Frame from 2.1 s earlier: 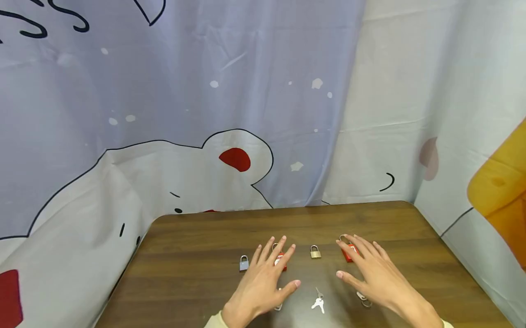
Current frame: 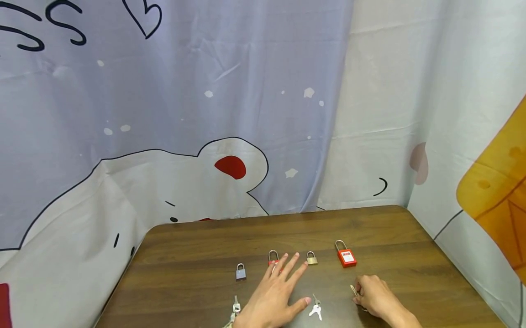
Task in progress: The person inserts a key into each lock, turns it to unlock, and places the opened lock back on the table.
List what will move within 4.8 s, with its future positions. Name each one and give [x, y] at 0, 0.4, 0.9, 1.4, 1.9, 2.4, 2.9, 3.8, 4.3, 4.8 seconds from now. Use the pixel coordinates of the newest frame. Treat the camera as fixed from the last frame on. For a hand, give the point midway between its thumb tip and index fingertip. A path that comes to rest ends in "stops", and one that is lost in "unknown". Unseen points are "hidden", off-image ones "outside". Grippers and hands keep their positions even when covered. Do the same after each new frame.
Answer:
silver key on a ring: [355, 292] [356, 292] [356, 292] [357, 291] [361, 285] [366, 266] [363, 255] [339, 256] [314, 258] [302, 265]
right hand: [351, 293] [353, 294] [357, 296] [359, 294] [362, 288] [362, 267] [357, 256] [329, 254] [309, 257] [297, 264]

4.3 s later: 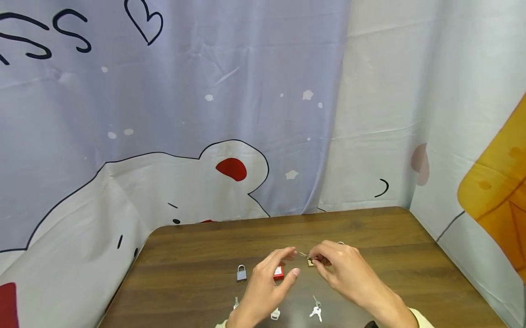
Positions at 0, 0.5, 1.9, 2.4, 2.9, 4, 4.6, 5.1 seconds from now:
silver key on a ring: [307, 257] [297, 264] [303, 268] [328, 258] [358, 254] [369, 258] [373, 256] [372, 255]
left hand: [294, 256] [286, 260] [290, 262] [296, 251] [316, 242] [341, 251] stops
right hand: [308, 258] [296, 265] [304, 274] [332, 265] [359, 264] [369, 265] [374, 264] [373, 263]

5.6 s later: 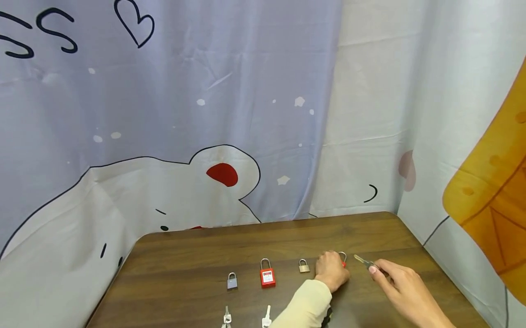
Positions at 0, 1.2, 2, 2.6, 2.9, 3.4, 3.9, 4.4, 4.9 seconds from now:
red padlock: [343, 262] [345, 262] [331, 246] [301, 245] [289, 242] [272, 238] [262, 237] [262, 240] [263, 242]
silver key on a ring: [366, 262] [362, 259] [347, 247] [326, 245] [315, 244] [300, 246] [291, 250] [286, 253] [286, 254]
left hand: [335, 265] [341, 260] [327, 243] [299, 239] [287, 236] [271, 230] [260, 229] [258, 231] [260, 233]
right hand: [366, 270] [361, 268] [345, 257] [327, 255] [316, 253] [300, 256] [291, 259] [287, 263] [285, 263]

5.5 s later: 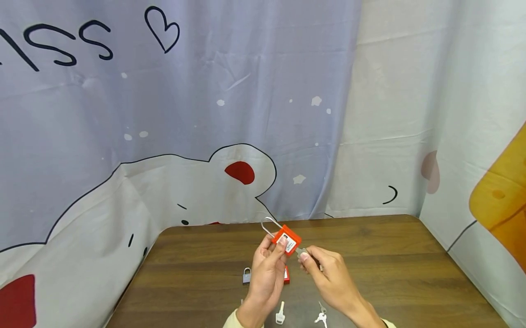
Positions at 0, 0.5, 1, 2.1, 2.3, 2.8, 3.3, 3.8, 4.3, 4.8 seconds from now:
red padlock: [285, 239] [289, 242] [291, 243] [290, 251] [293, 256] [301, 270] [303, 277] stops
silver key on a ring: [300, 252] [302, 255] [304, 261] [302, 269] [302, 276] [303, 289] [303, 296] stops
left hand: [281, 234] [286, 236] [287, 238] [289, 247] [293, 253] [300, 266] [303, 274] stops
right hand: [299, 259] [299, 259] [301, 262] [303, 264] [310, 258] [304, 250] [297, 257] [297, 255] [294, 257] [315, 254]

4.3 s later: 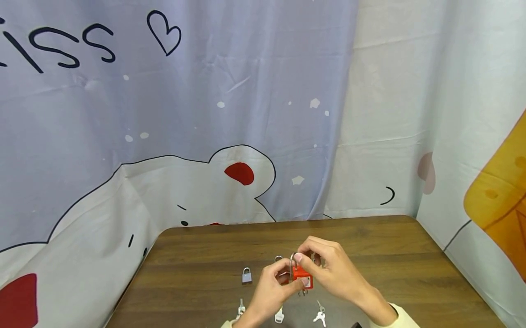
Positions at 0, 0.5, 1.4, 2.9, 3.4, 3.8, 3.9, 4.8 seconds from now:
red padlock: [302, 275] [302, 270] [308, 246] [345, 258] [347, 259] [350, 262] stops
silver key on a ring: [302, 292] [303, 290] [316, 271] [350, 279] [354, 281] [359, 281] stops
left hand: [303, 272] [300, 270] [315, 252] [349, 261] [350, 262] [348, 264] [347, 264] [330, 243]
right hand: [293, 256] [313, 253] [341, 267] [361, 283] [362, 284] [361, 283] [361, 282] [349, 260]

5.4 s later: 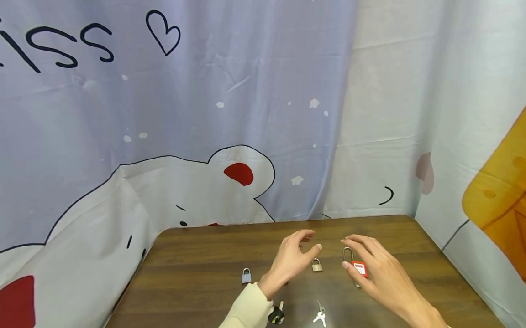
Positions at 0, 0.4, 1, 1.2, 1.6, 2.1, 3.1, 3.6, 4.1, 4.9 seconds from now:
bunch of small silver keys: [320, 314] [320, 314] [320, 314] [320, 314] [320, 314] [320, 314] [317, 321] [315, 319] [316, 302] [308, 273]
left hand: [314, 237] [300, 248] [294, 259] [291, 263] [287, 268] [285, 270] [284, 274] [284, 274] [283, 272] [287, 263]
right hand: [338, 251] [336, 252] [322, 262] [318, 268] [315, 291] [314, 310] [316, 316] [317, 315] [318, 298] [309, 271]

